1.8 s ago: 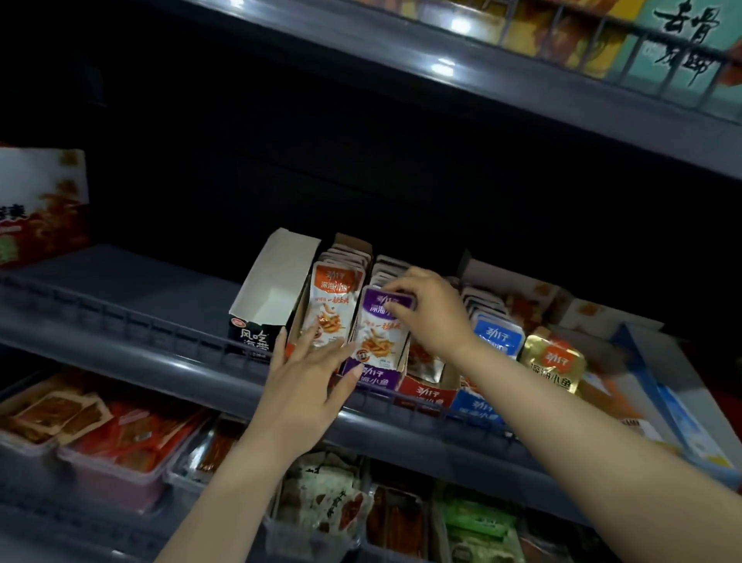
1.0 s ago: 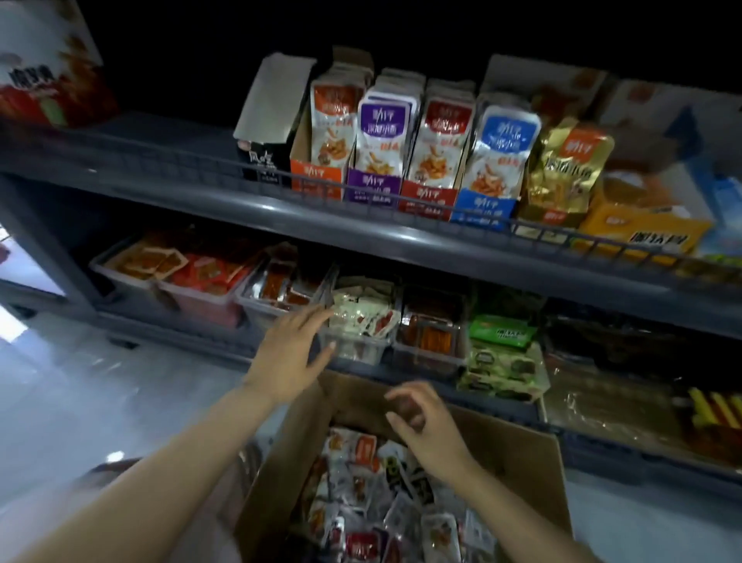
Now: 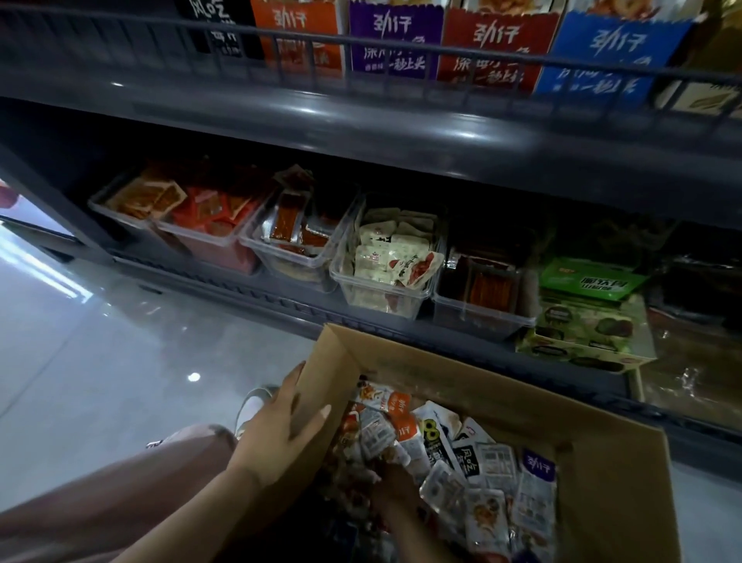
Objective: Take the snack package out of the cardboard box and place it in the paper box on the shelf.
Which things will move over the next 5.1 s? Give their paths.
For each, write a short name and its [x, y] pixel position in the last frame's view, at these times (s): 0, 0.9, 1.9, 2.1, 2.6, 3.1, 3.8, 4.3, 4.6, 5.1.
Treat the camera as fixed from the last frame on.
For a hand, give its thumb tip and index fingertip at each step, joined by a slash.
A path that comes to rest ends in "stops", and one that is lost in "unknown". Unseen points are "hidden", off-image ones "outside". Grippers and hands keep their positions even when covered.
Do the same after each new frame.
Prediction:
bunch of red and white snack packets: hidden [488, 445] [659, 428] [696, 409] [594, 405] [569, 384] [621, 373] [652, 480] [626, 474] [721, 488]
purple and white snack packet: hidden outside outside hidden hidden hidden hidden [552, 322] [499, 339] [489, 375]
left hand: [328, 405]/[305, 357] [474, 459]/[453, 412] [612, 492]/[616, 390] [589, 431]/[602, 354] [502, 295]/[515, 311] [453, 284]/[446, 269] [543, 373]/[560, 338] [563, 375]/[579, 322] [546, 347]/[565, 359] [495, 284]/[544, 311]
right hand: [362, 476]/[365, 467] [521, 475]/[524, 486] [708, 436]/[695, 398] outside [648, 413]/[610, 384] [644, 412]/[577, 400] [697, 390]/[647, 357] [712, 392]/[638, 377] [654, 389]/[618, 394] [722, 377]/[703, 384]

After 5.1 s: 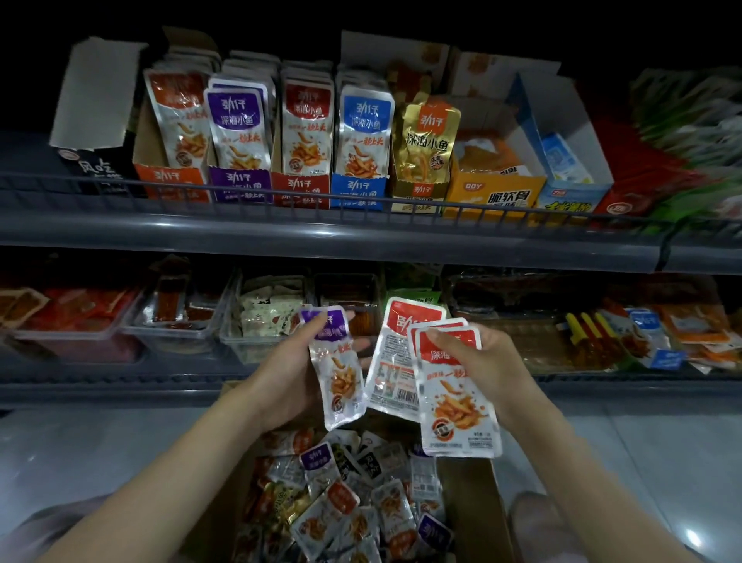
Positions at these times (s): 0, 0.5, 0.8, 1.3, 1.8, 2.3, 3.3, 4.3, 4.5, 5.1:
bunch of red and white snack packets: [441, 383] [409, 380] [379, 383] [309, 333] [239, 176] [320, 46] [306, 98] [307, 138] stops
purple and white snack packet: [336, 367] [336, 355] [328, 356] [261, 326] [193, 202] [201, 145] [219, 154] [243, 49] [239, 117] [239, 131]
left hand: [327, 314]/[358, 324] [372, 330]/[396, 364] [378, 351]/[384, 356] [308, 339]/[316, 315] [230, 188]/[236, 161] [217, 98]/[221, 104] [233, 119]/[233, 113] [199, 126]/[176, 90] [217, 162]/[199, 117] [252, 229]/[260, 207]
right hand: [428, 332]/[428, 339] [416, 315]/[414, 319] [387, 314]/[394, 313] [328, 246]/[350, 214] [253, 161]/[262, 101] [329, 52]/[348, 38] [308, 105]/[314, 73] [252, 23]/outside [234, 90]/[216, 45] [256, 152]/[248, 81]

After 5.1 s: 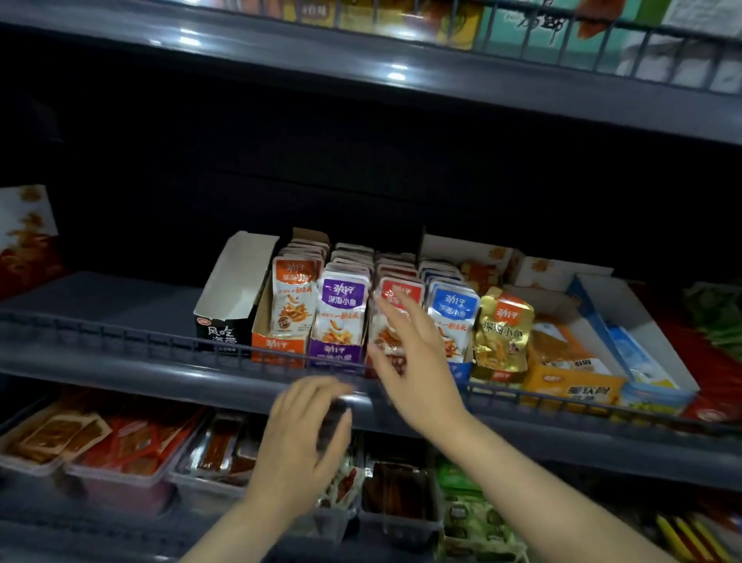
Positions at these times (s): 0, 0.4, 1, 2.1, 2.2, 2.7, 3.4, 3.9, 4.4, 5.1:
bunch of orange and white snack packets: hidden hidden outside outside outside outside [477, 558] outside outside [398, 540]
purple and white snack packet: hidden hidden hidden outside outside outside outside outside [461, 555] outside
left hand: [353, 413]/[359, 388] outside outside outside outside outside outside/[448, 554] outside/[443, 558] [403, 513]/[415, 524] [410, 548]/[408, 532]
right hand: [367, 343]/[372, 290] outside outside outside outside outside outside outside [501, 556]/[481, 537] [480, 534]/[471, 519]

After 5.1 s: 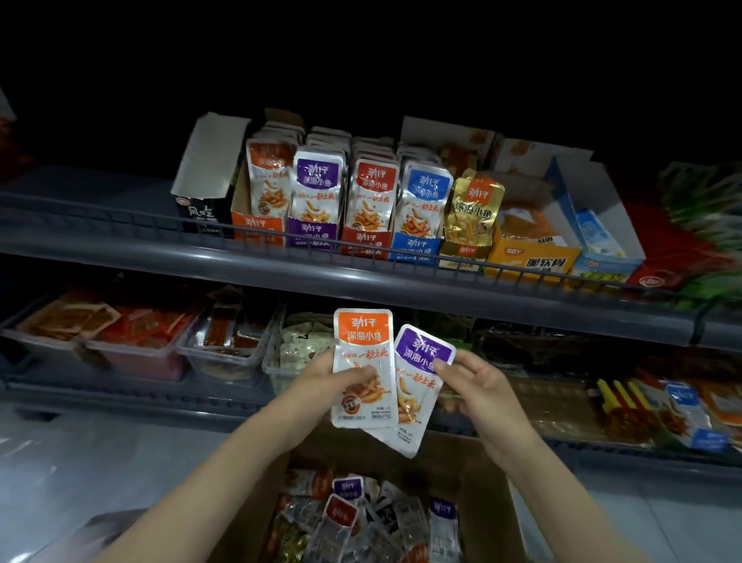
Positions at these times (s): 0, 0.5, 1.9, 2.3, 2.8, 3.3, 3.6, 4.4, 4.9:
bunch of orange and white snack packets: [364, 368] [271, 282] [231, 172] [262, 144] [266, 187] [265, 190] [265, 179] [265, 189] [266, 186]
purple and white snack packet: [412, 389] [376, 244] [315, 200] stops
left hand: [374, 373]/[374, 364] [278, 261]/[286, 262] [229, 178]/[207, 154] [241, 202]/[246, 190] [239, 207]/[245, 197] [242, 209]/[247, 206] [240, 209]/[245, 207] [243, 210]/[246, 196] [253, 217]/[255, 201]
right hand: [431, 363]/[426, 355] [384, 230]/[395, 183] [246, 149]/[245, 128] [265, 124]/[273, 97] [270, 182]/[275, 144] [274, 199]/[273, 141] [279, 180]/[270, 126] [264, 167]/[279, 139] [285, 171]/[281, 138]

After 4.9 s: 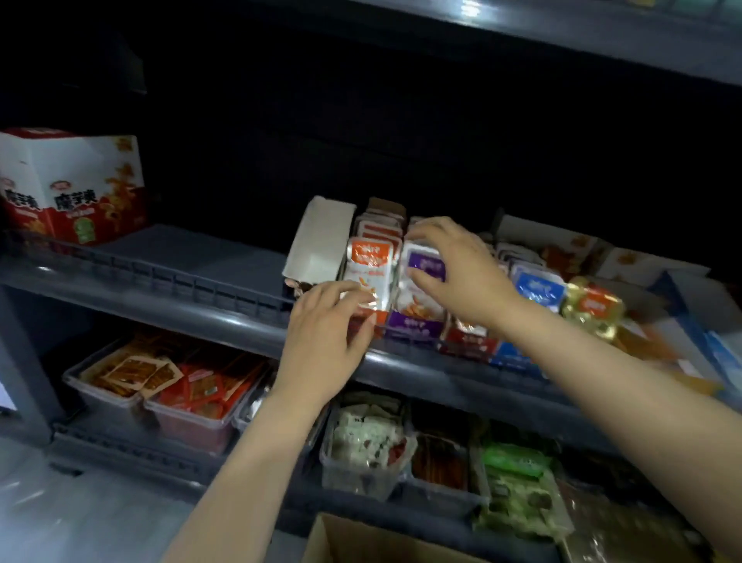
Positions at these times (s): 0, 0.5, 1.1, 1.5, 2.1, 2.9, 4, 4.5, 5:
left hand: [372, 315]/[371, 296] outside outside outside outside outside outside outside outside
right hand: [407, 270]/[406, 236] outside outside outside outside outside outside outside outside

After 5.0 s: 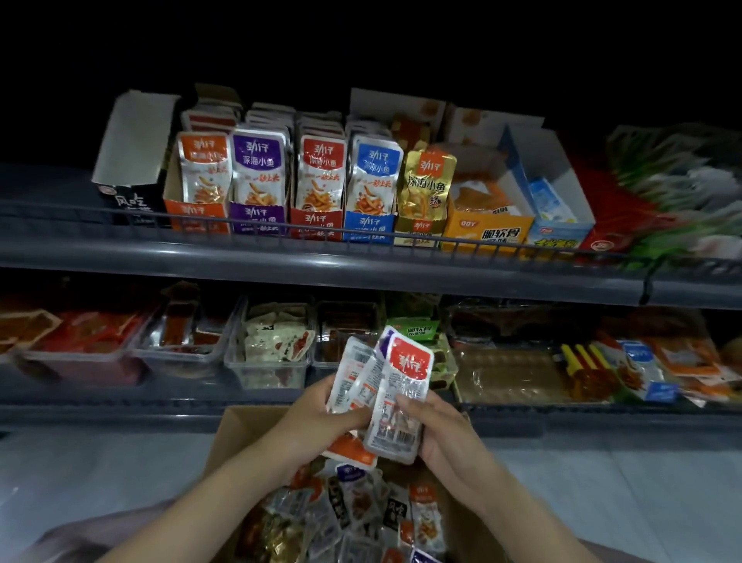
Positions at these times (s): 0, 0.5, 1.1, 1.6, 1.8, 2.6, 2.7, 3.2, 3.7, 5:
purple and white snack packet: [371, 374] [384, 412] [360, 381] [337, 352] [331, 357] [106, 207] [73, 194] [69, 200] [89, 192] [187, 113]
orange and white snack packet: [350, 412] [324, 364] [366, 391] [359, 390] [360, 379] [290, 197] [250, 143] [210, 178] [194, 174] [194, 174]
red and white snack packet: [400, 396] [417, 390] [409, 394] [365, 420] hidden hidden hidden hidden hidden [239, 203]
left hand: [379, 407]/[375, 385] [325, 360]/[315, 352] [386, 398]/[380, 392] [369, 373]/[384, 378] [365, 365]/[373, 369] [151, 211]/[171, 205] [124, 201]/[138, 196] [127, 212]/[137, 210] [153, 208]/[162, 205] [241, 193]/[253, 201]
right hand: [394, 398]/[383, 385] [415, 372]/[399, 381] [406, 374]/[395, 375] [384, 356]/[356, 358] [392, 351]/[396, 328] [295, 181]/[307, 143] [257, 127]/[265, 85] [200, 160]/[191, 121] [127, 126]/[137, 117] [233, 156]/[225, 128]

